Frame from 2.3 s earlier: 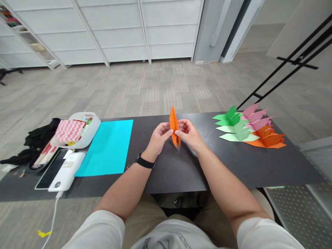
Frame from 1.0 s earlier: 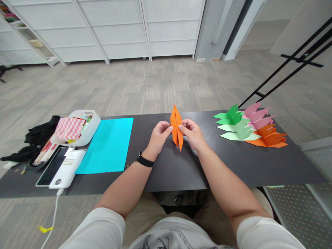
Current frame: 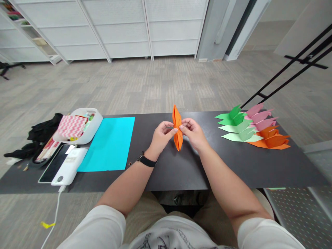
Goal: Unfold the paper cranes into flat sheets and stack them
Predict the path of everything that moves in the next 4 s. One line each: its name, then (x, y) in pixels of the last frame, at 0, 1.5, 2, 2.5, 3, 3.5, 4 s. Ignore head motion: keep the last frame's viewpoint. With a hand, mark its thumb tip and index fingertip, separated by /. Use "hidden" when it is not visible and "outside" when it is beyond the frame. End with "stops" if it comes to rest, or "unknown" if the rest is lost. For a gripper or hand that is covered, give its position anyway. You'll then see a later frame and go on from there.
orange paper crane: (177, 127) (176, 127) (175, 127) (174, 127) (169, 126) (176, 133) (177, 132)
left hand: (177, 129)/(172, 127) (176, 129)/(173, 126) (174, 127)/(173, 123) (174, 127)/(173, 124) (172, 128)/(170, 130) (174, 134)/(177, 133) (175, 134)/(177, 133)
right hand: (179, 126)/(181, 124) (179, 127)/(180, 123) (177, 128)/(179, 122) (177, 128)/(179, 126) (175, 132)/(176, 126) (178, 132)/(177, 131) (181, 133)/(177, 129)

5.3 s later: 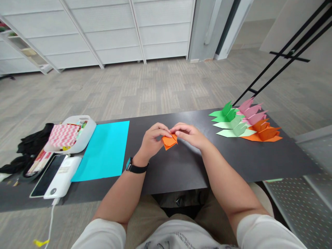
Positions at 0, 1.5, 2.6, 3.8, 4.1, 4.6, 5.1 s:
orange paper crane: (170, 140) (173, 126) (172, 131) stops
left hand: (173, 140)/(171, 138) (169, 132)/(169, 132) (171, 134)/(166, 134) (173, 135)/(164, 134) (171, 132)/(165, 131) (172, 134)/(163, 134) (171, 131)/(164, 128)
right hand: (175, 133)/(170, 133) (176, 127)/(176, 126) (172, 134)/(172, 130) (171, 134)/(173, 130) (173, 131)/(174, 128) stops

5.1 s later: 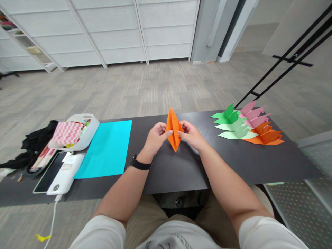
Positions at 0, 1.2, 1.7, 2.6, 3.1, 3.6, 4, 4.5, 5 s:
left hand: (174, 132)/(167, 129) (171, 129)/(169, 126) (171, 128)/(165, 126) (173, 133)/(171, 133) (174, 132)/(168, 125) (171, 130)/(167, 127) (172, 132)/(171, 128) (174, 133)/(173, 133) (171, 134)/(177, 136)
right hand: (175, 132)/(178, 129) (179, 127)/(180, 126) (179, 125)/(180, 123) (176, 132)/(176, 131) (177, 130)/(181, 127) (178, 129)/(179, 123) (180, 128)/(177, 123) (184, 121)/(181, 118) (182, 128)/(181, 116)

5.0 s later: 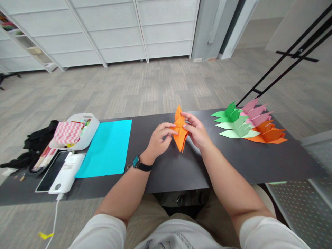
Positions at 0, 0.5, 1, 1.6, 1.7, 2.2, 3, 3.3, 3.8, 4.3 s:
orange paper crane: (179, 130) (176, 133) (175, 137) (175, 137) (175, 138) (170, 128) (167, 122) (166, 124) (169, 127) (170, 128)
left hand: (171, 133)/(177, 135) (176, 135)/(172, 131) (175, 133)/(172, 131) (175, 133)/(171, 132) (173, 133)/(171, 132) (164, 128)/(167, 124) (168, 126)/(166, 121) (171, 129)/(165, 123) (175, 136)/(163, 116) (179, 140)/(167, 119)
right hand: (182, 127)/(181, 115) (181, 130)/(173, 124) (180, 129)/(171, 125) (183, 127)/(174, 126) (181, 128)/(175, 127) (184, 127)/(184, 127) (173, 132)/(174, 122) (178, 132)/(175, 123) (179, 130)/(174, 127) (179, 129)/(174, 129)

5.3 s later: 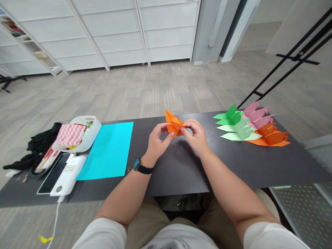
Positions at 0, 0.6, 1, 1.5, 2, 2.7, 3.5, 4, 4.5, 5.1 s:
orange paper crane: (173, 124) (175, 133) (181, 131) (174, 128) (173, 126) (174, 128) (172, 134) (173, 141) (175, 125) (179, 127)
left hand: (173, 134)/(170, 126) (170, 129)/(163, 124) (173, 138)/(176, 131) (173, 134)/(171, 130) (173, 132)/(170, 128) (173, 131)/(168, 124) (170, 129)/(169, 130) (171, 130)/(169, 130) (176, 132)/(173, 127) (178, 136)/(175, 129)
right hand: (182, 128)/(182, 129) (178, 130)/(178, 124) (183, 126)/(186, 125) (183, 128)/(179, 127) (181, 126)/(180, 129) (177, 130)/(177, 126) (174, 136)/(174, 136) (174, 137)/(176, 141) (177, 131)/(175, 127) (177, 133)/(181, 125)

